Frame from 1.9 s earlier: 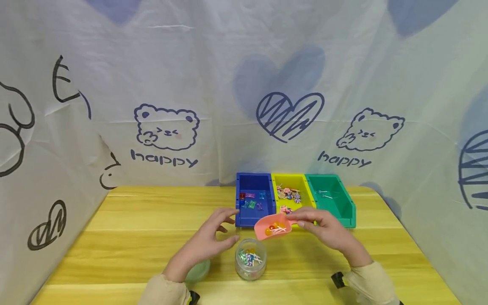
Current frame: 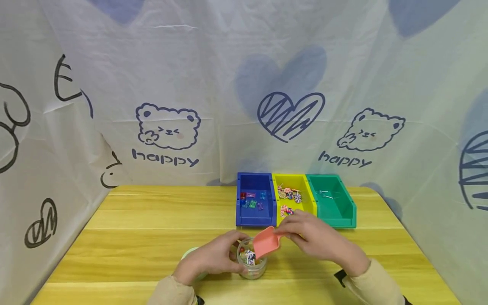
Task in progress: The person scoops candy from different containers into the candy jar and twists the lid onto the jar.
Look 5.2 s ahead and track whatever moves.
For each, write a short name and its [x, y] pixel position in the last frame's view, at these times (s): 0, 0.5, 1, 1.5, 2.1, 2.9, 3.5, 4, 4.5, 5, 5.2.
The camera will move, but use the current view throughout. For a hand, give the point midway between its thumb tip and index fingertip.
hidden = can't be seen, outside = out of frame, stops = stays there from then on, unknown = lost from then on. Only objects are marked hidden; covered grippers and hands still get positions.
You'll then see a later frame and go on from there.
pink plastic scoop: [267, 242] [273, 242] [279, 228] [299, 211] [308, 206] [305, 202] [302, 203] [299, 204] [293, 198] [290, 201] [290, 202]
left hand: [247, 250] [248, 249] [244, 232] [235, 206] [236, 196] stops
right hand: [276, 231] [282, 231] [296, 223] [312, 213] [315, 205] [308, 195] [301, 195] [300, 194] [295, 189] [290, 191] [291, 192]

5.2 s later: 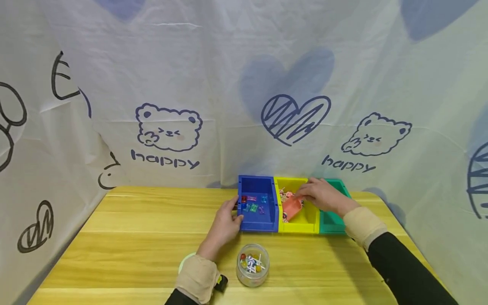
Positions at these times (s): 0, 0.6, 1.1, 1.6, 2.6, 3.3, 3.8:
right hand: [293, 196] [298, 201] [301, 204] [303, 203] [301, 205] [294, 209] [293, 205]

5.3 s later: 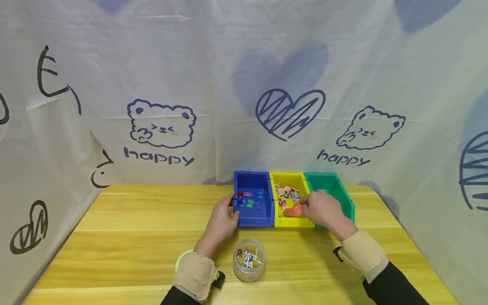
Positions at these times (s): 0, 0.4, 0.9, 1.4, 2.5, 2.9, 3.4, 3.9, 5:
pink plastic scoop: [294, 211] [292, 208] [287, 201] [285, 198] [285, 193] [283, 190] [285, 189] [285, 189] [291, 195]
bunch of swirl lollipops: [287, 196] [287, 196] [286, 192] [285, 192] [283, 190] [281, 188] [282, 188] [282, 190] [285, 197]
right hand: [296, 202] [293, 201] [288, 198] [286, 194] [285, 190] [286, 191] [288, 188] [287, 186] [299, 191]

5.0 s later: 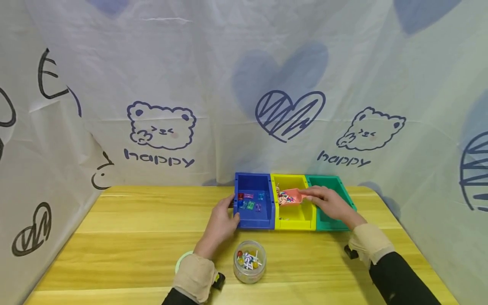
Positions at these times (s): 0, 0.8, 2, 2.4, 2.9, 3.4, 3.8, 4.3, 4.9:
pink plastic scoop: [291, 197] [293, 196] [267, 220] [269, 229] [267, 236] [265, 243] [264, 246] stops
bunch of swirl lollipops: [285, 198] [285, 194] [260, 222] [262, 231] [261, 241] [259, 248] [259, 251] [259, 251] [250, 256]
left hand: [236, 200] [235, 194] [242, 236] [246, 249] [246, 253] stops
right hand: [299, 192] [303, 193] [281, 213] [281, 218] [277, 225] [276, 230] [272, 236] stops

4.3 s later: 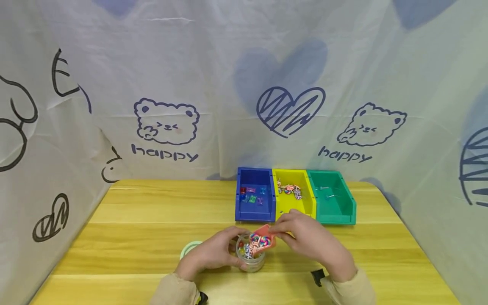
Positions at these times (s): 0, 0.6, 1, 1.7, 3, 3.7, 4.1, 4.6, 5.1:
pink plastic scoop: [263, 238] [264, 239] [274, 233] [274, 196] [261, 208] [260, 204] [260, 200] [259, 196] [258, 195]
bunch of swirl lollipops: [259, 242] [251, 247] stops
left hand: [248, 245] [248, 245] [248, 245] [237, 213] [237, 195] stops
right hand: [270, 230] [270, 230] [282, 225] [284, 197] [262, 201] [262, 198] [262, 193] [263, 187] [261, 186]

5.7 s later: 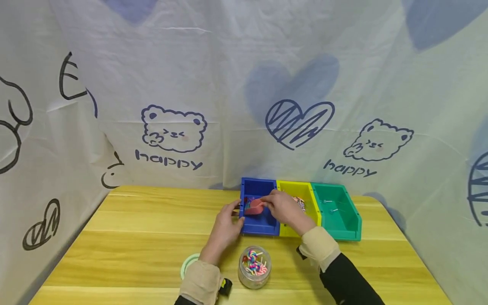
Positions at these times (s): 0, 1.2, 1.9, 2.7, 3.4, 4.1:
pink plastic scoop: [255, 208] [254, 197] [256, 195] [254, 193] [255, 199] [257, 204]
right hand: [261, 200] [256, 195] [259, 188] [258, 187] [262, 192] [266, 198]

